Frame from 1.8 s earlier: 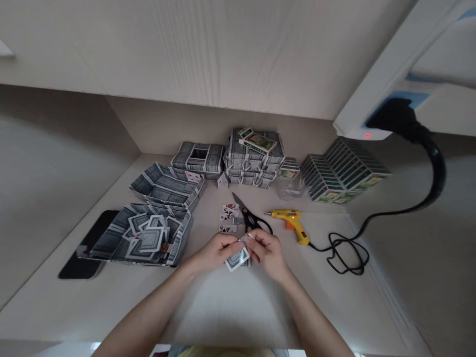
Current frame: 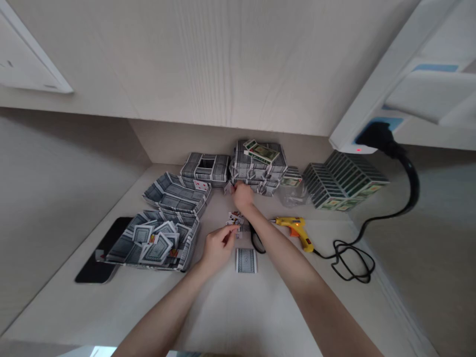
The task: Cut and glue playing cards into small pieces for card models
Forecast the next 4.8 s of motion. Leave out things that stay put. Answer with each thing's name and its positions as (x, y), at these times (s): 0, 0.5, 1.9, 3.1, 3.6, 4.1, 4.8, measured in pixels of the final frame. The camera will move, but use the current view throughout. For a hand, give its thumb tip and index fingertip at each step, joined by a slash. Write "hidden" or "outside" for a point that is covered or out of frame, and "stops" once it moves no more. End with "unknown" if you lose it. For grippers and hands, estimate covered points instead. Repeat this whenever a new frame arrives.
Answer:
yellow hot glue gun: (297, 227) (297, 227) (270, 222) (272, 222) (295, 225) (297, 229) (297, 229)
two of spades card piece: hidden (231, 196) (238, 229) (238, 230) (225, 218) stops
left hand: (236, 234)/(240, 229) (227, 226)/(221, 213) (232, 228)/(229, 236) (231, 228)/(230, 237) (220, 219)/(221, 225) stops
right hand: (233, 189)/(236, 189) (241, 194)/(239, 199) (263, 230)/(273, 227) (274, 233)/(274, 232) (292, 230)/(304, 231) (255, 233)/(250, 231) (244, 225)/(247, 227)

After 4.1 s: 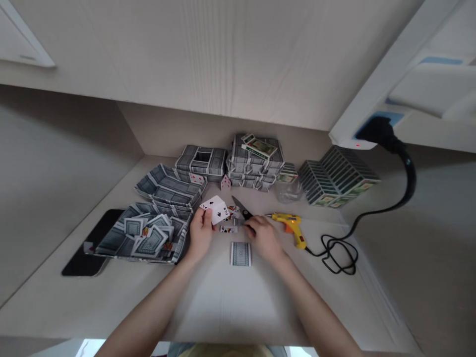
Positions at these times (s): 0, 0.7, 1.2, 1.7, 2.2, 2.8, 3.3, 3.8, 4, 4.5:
two of spades card piece: (216, 210) (218, 210) (226, 216) (236, 228) (239, 231) (238, 235) (237, 241) (237, 254) stops
small cut card strip: (240, 223) (239, 219) (245, 226) (249, 228) (250, 230) (251, 231) (247, 236) (244, 239) hidden hidden
left hand: (212, 210)/(212, 216) (213, 210)/(213, 217) (221, 216)/(223, 217) (230, 224)/(232, 225) (233, 227)/(235, 228) (229, 221)/(242, 228) (241, 232)/(240, 235) (245, 242)/(237, 252) stops
right hand: (251, 227)/(245, 225) (240, 219)/(242, 221) (248, 226)/(244, 221) (252, 228)/(253, 219) (252, 230)/(251, 221) (254, 233)/(255, 229) (251, 236)/(251, 234) (249, 239)/(250, 237) (248, 240)/(250, 238) (247, 234)/(246, 234)

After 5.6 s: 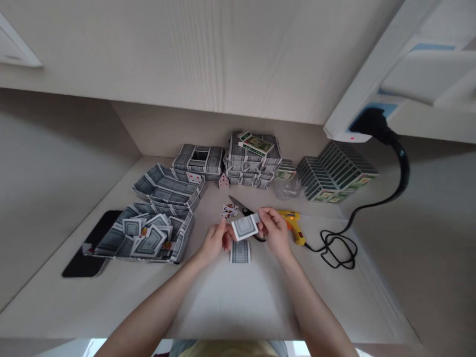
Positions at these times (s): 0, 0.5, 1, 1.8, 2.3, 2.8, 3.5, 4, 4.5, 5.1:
yellow hot glue gun: (291, 220) (291, 220) (291, 220) (291, 220) (288, 217) (281, 212) (263, 218) (266, 217) (282, 213) (284, 212)
two of spades card piece: (245, 227) (148, 243) stops
red hearts card piece: (224, 180) (224, 180) (224, 181) (227, 221) (228, 221) (227, 220) (233, 227) (231, 225) (226, 219) (215, 210)
left hand: (225, 219)/(232, 245) (234, 230)/(232, 239) (231, 230)/(225, 244) (222, 218)/(223, 216) (223, 218)/(224, 216) (221, 219)/(222, 224) (226, 223)/(224, 231) (225, 222)/(223, 231) (219, 218)/(217, 226) (208, 211)/(210, 214)
right hand: (262, 212)/(259, 217) (207, 193)/(206, 197) (226, 180)/(230, 182) (239, 218)/(242, 227) (282, 222)/(300, 222) (273, 220)/(278, 218) (262, 228)/(269, 217) (266, 227)/(272, 216) (276, 222)/(283, 216) (284, 215)/(299, 215)

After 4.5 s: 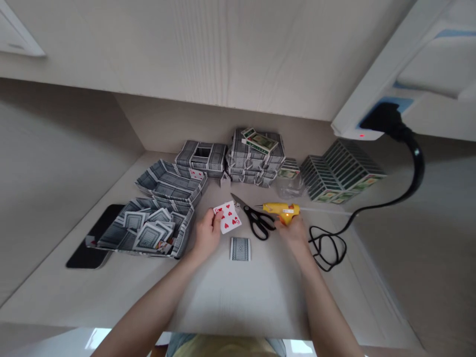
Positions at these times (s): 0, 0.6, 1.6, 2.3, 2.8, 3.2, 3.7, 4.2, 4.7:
red hearts card piece: (228, 216) (216, 207) (219, 209) (231, 217) (234, 223) (238, 224) stops
small face-card strip: hidden (226, 225) (239, 212) (247, 214) (244, 217) (246, 218) (247, 220) (247, 223) (250, 218)
left hand: (220, 215)/(218, 223) (210, 207)/(211, 211) (213, 208)/(215, 210) (224, 215)/(226, 216) (227, 218)/(230, 218) (233, 221)/(237, 218) (234, 222)/(239, 219) (234, 222)/(241, 221) (229, 223)/(238, 220)
right hand: (277, 221)/(285, 215) (286, 213)/(301, 215) (244, 216)/(246, 218) (248, 215)/(251, 219) (247, 217)/(253, 222) (248, 219)/(255, 223) (250, 223)/(258, 224) (251, 222)/(258, 223) (249, 218)/(256, 223)

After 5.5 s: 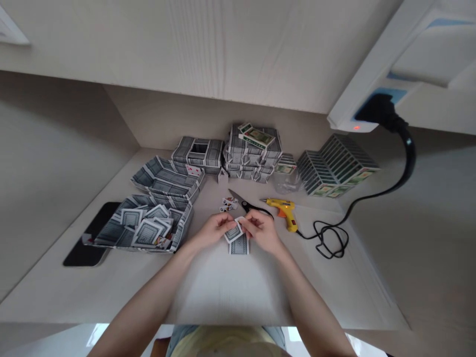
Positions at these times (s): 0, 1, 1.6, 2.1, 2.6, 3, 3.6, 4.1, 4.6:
red hearts card piece: (234, 232) (241, 243) (241, 242) (242, 239) (234, 231) (233, 231) (234, 229) (232, 231) (233, 223)
left hand: (238, 224)/(233, 230) (245, 231)/(241, 243) (243, 231)/(242, 242) (243, 230)/(240, 240) (236, 220)/(234, 229) (234, 220)/(235, 228) (236, 222)/(236, 227) (235, 223)/(234, 227) (236, 221)/(235, 221)

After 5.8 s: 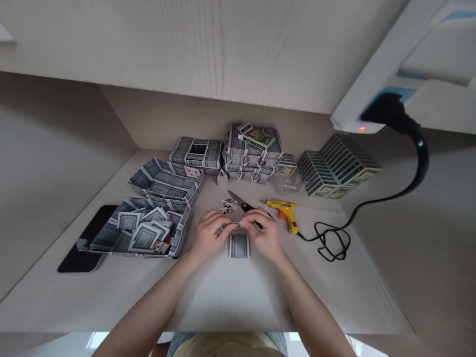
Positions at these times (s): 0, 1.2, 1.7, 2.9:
red hearts card piece: (234, 226) (151, 237) stops
ace of spades card piece: (222, 178) (222, 178) (221, 175) (223, 212)
left hand: (235, 226)/(232, 225) (225, 213)/(229, 221) (230, 217)/(233, 224) (218, 211)/(220, 209)
right hand: (244, 221)/(242, 225) (210, 195)/(207, 198) (226, 176)/(227, 177) (277, 212)/(296, 212)

